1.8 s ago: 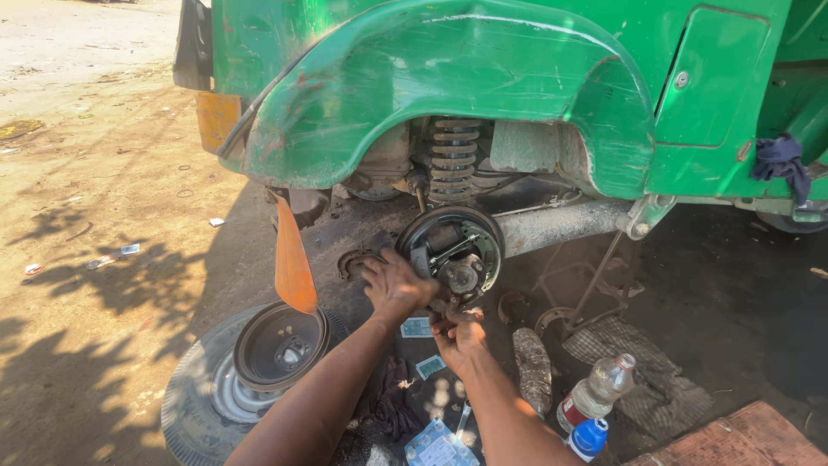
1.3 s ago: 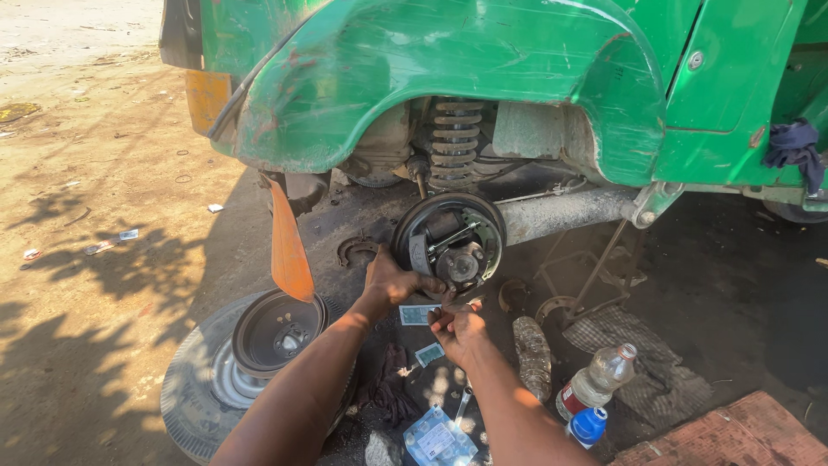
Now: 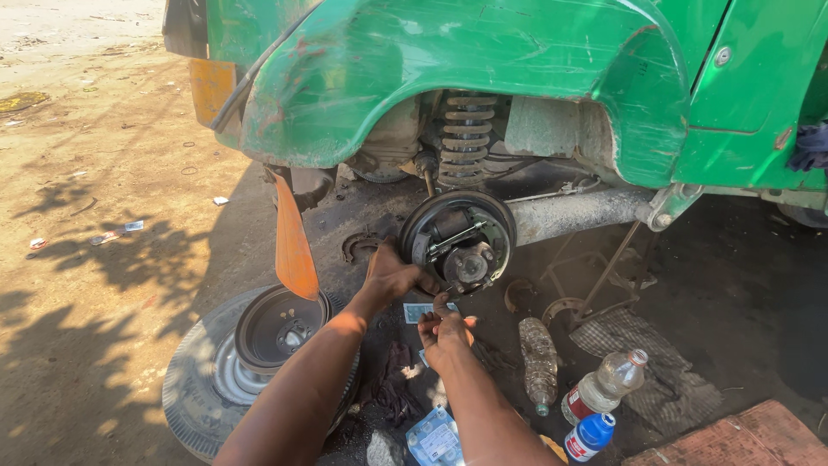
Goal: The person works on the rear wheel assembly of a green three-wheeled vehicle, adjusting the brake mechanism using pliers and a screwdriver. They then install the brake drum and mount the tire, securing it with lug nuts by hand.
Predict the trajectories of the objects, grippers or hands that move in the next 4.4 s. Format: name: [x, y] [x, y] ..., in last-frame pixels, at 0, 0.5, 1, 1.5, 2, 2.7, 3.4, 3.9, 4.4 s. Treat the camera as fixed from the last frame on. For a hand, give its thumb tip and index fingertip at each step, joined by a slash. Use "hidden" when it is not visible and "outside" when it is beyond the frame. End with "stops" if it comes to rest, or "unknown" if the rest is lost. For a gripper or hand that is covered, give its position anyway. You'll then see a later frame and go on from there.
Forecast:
red-handled pliers: [463, 322] [470, 319] [469, 309] [468, 309] [468, 305] stops
left hand: [429, 283]/[403, 248] [423, 285]/[424, 272] [424, 285]/[419, 270] [423, 283]/[414, 267] [308, 375]/[307, 356] [364, 413]/[369, 409] [373, 418]/[375, 421] [379, 366]/[378, 364] [393, 275]/[396, 269]
right hand: [439, 292]/[436, 314] [432, 297]/[436, 314] [430, 295]/[435, 313] [436, 306]/[439, 315] [423, 295]/[436, 315] [432, 298]/[437, 314] stops

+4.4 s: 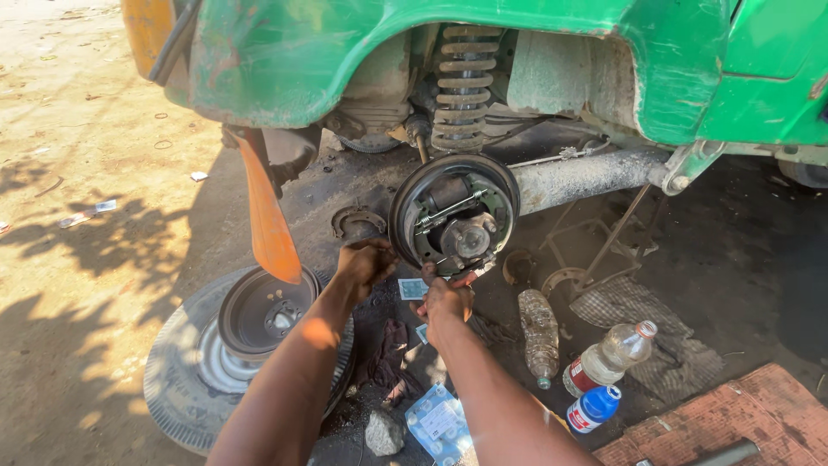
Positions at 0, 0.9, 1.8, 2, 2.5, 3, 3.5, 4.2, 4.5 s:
red-handled pliers: [467, 278] [467, 279] [466, 280] [467, 279] [466, 279] [403, 312] hidden hidden hidden
left hand: [386, 251]/[389, 244] [406, 223]/[418, 236] [408, 225]/[416, 238] [409, 226]/[422, 237] [421, 253]/[413, 247] [423, 257]/[421, 250] stops
right hand: [428, 271]/[433, 289] [430, 279]/[432, 290] [427, 274]/[431, 292] [426, 278]/[434, 290] [429, 282]/[430, 292] [389, 331]/[416, 318] [289, 352]/[301, 335] [261, 388]/[253, 388] [299, 348]/[292, 350]

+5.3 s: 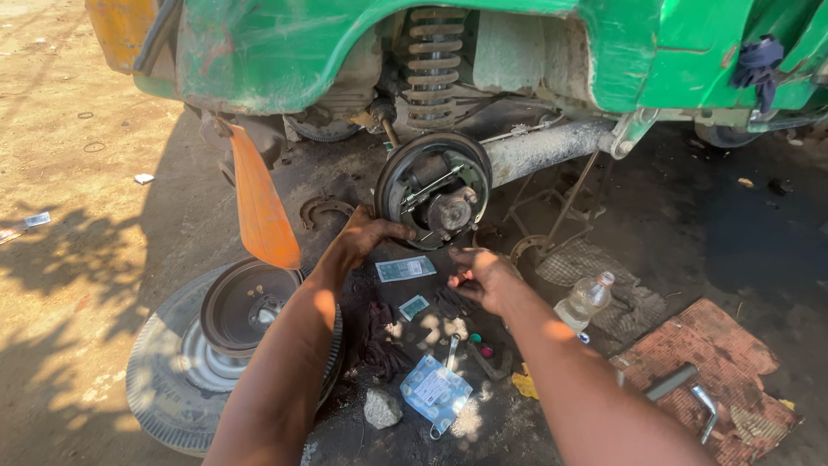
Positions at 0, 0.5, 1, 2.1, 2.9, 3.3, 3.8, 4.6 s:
red-handled pliers: [463, 273] [442, 270] [440, 259] [464, 252] [469, 262] [466, 251] [456, 281] [439, 257]
left hand: [410, 235]/[404, 227] [411, 237]/[400, 223] [411, 235]/[395, 219] [412, 233]/[377, 213] [410, 236]/[401, 225] stops
right hand: [453, 252]/[457, 254] [421, 248]/[430, 257] [422, 231]/[432, 239] [422, 242]/[422, 231] [418, 240]/[430, 255] [426, 261]/[445, 264] [489, 310]/[469, 286] [453, 313]/[465, 280]

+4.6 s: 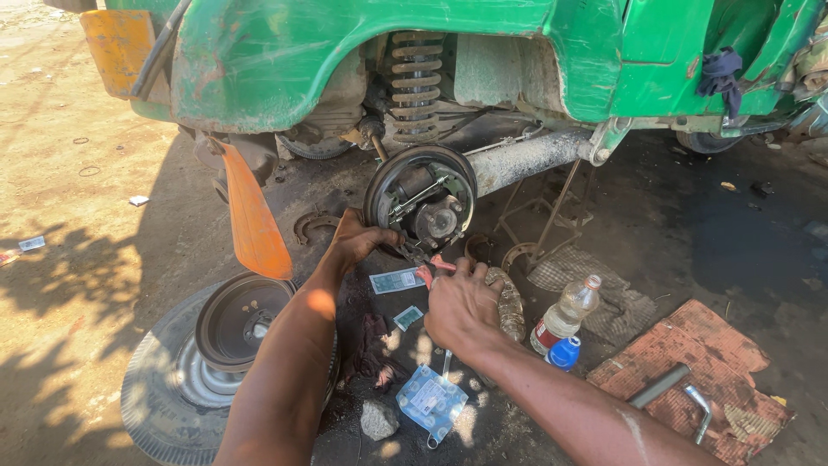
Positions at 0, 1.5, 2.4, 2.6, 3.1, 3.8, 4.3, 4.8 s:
red-handled pliers: [427, 261] [425, 258] [445, 271] [438, 269] [433, 268] [478, 265] [508, 295] [528, 258]
left hand: [398, 241]/[393, 230] [399, 236]/[383, 228] [407, 234]/[370, 221] [408, 233]/[371, 220] [409, 234]/[382, 221] [403, 232]/[363, 209] [407, 239]/[355, 213] [396, 231]/[362, 226]
right hand: [442, 315]/[453, 283] [434, 282]/[447, 278] [462, 311]/[440, 285] [445, 295]/[429, 285] [444, 294]/[428, 285] [499, 287]/[479, 282] [533, 303]/[512, 297] [541, 265]/[532, 257]

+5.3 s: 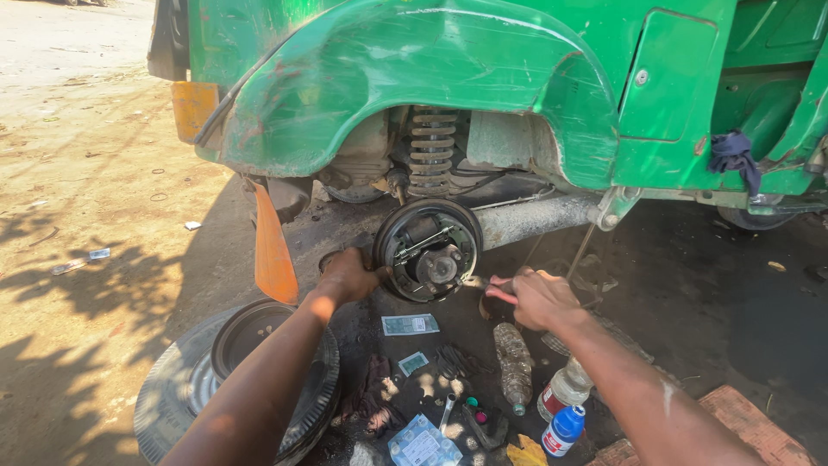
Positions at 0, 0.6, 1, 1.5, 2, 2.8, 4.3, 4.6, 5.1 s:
red-handled pliers: [492, 289] [456, 311] [454, 335] [403, 329] [391, 316] [380, 310] [411, 356] [523, 408] hidden
left hand: [390, 272]/[370, 270] [379, 289]/[364, 281] [382, 290]/[364, 285] [356, 293]/[352, 278] [328, 255]/[321, 247] [320, 256]/[317, 249] [336, 331]/[328, 317] [281, 399]/[282, 382] [297, 368]/[293, 367]
right hand: [516, 310]/[516, 297] [493, 336]/[453, 318] [480, 344]/[451, 336] [411, 354]/[420, 338] [389, 332]/[396, 321] [375, 341]/[400, 323] [421, 376]/[433, 348] [558, 418]/[551, 404] [474, 376]/[470, 357]

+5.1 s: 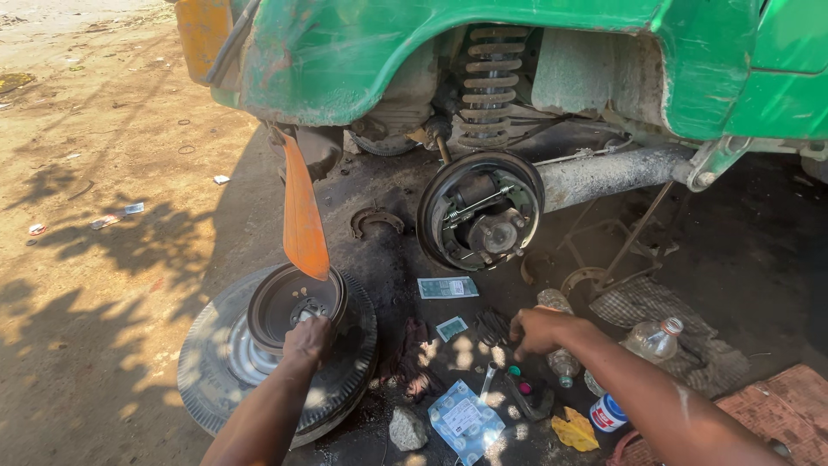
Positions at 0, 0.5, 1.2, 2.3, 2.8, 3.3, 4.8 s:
round metal brake drum: [296, 308] [326, 358] [594, 267] [519, 221] [513, 216] [508, 219] [503, 210]
left hand: [324, 338]/[321, 337] [340, 306]/[323, 322] [519, 175]/[505, 207] [423, 215]/[410, 203] [422, 216]/[411, 210] [422, 225]/[405, 221] [425, 174]/[399, 203]
right hand: [521, 361]/[515, 338] [502, 365]/[500, 347] [644, 230]/[580, 219] [540, 167]/[542, 162] [535, 167]/[547, 173] [523, 166]/[536, 169] [528, 170]/[532, 164]

